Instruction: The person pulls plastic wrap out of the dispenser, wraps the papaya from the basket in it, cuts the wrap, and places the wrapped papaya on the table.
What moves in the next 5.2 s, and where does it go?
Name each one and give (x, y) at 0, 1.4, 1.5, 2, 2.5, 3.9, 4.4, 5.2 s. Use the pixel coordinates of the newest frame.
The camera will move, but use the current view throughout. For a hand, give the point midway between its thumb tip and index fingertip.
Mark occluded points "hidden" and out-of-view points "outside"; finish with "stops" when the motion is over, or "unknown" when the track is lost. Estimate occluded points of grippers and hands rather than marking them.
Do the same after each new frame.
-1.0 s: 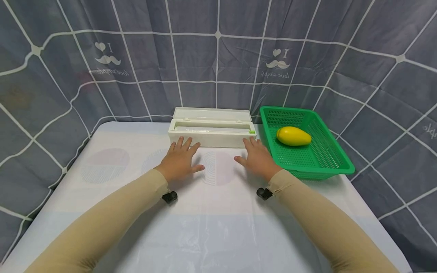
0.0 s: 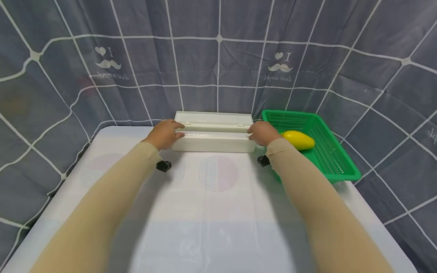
clear plastic wrap sheet: (214, 135) (215, 134) (215, 134) (215, 133) (215, 130) (214, 124) (214, 122) (214, 117)
left hand: (182, 131) (180, 133) (180, 132) (179, 128) (178, 123) (169, 110) (167, 106) (163, 98)
right hand: (246, 136) (246, 136) (246, 135) (248, 131) (249, 127) (252, 117) (255, 113) (262, 107)

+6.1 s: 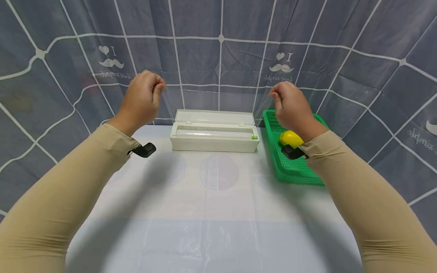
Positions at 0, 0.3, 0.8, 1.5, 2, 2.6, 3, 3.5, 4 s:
clear plastic wrap sheet: (216, 108) (216, 107) (217, 107) (216, 122) (217, 116) (215, 141) (215, 167) (215, 178) (215, 181)
left hand: (160, 85) (160, 82) (155, 83) (152, 108) (149, 97) (151, 141) (167, 174) (178, 200) (177, 208)
right hand: (271, 95) (274, 93) (279, 94) (280, 121) (285, 111) (279, 150) (264, 182) (254, 196) (249, 209)

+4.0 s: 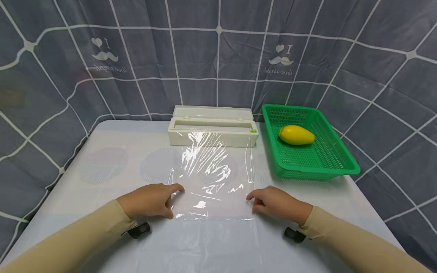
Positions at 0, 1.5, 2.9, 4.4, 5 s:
yellow papaya: (296, 136) (296, 136) (292, 136) (288, 118) (260, 122)
right hand: (248, 206) (275, 165) (295, 135) (291, 118) (262, 123)

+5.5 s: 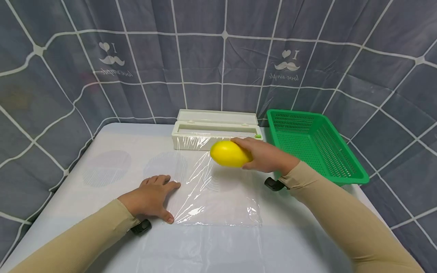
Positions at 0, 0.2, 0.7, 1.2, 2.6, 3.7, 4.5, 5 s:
yellow papaya: (231, 154) (222, 163) (213, 174) stops
clear plastic wrap sheet: (218, 184) (218, 184) (218, 184) (218, 184) (218, 184) (216, 194) (216, 176) (216, 166)
left hand: (174, 204) (174, 204) (175, 204) (175, 204) (171, 204) (166, 219) (164, 208) (166, 190)
right hand: (234, 154) (226, 163) (216, 173) (216, 176) (218, 177) (257, 224) (259, 207) (260, 186)

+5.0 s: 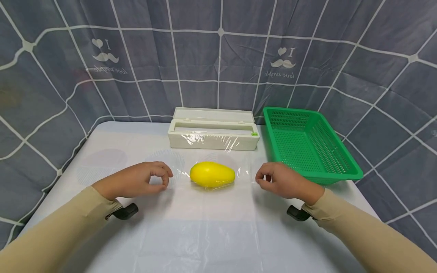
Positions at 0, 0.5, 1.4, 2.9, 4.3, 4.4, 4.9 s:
yellow papaya: (212, 174) (213, 168) (213, 164) (212, 163) (213, 159) (213, 158) (210, 153)
clear plastic wrap sheet: (213, 164) (213, 158) (213, 157) (213, 155) (213, 152) (213, 152) (211, 149)
left hand: (162, 189) (167, 163) (171, 151) (202, 164) (200, 159) (200, 158) (198, 150)
right hand: (257, 183) (253, 158) (253, 155) (218, 166) (219, 158) (218, 157) (219, 154)

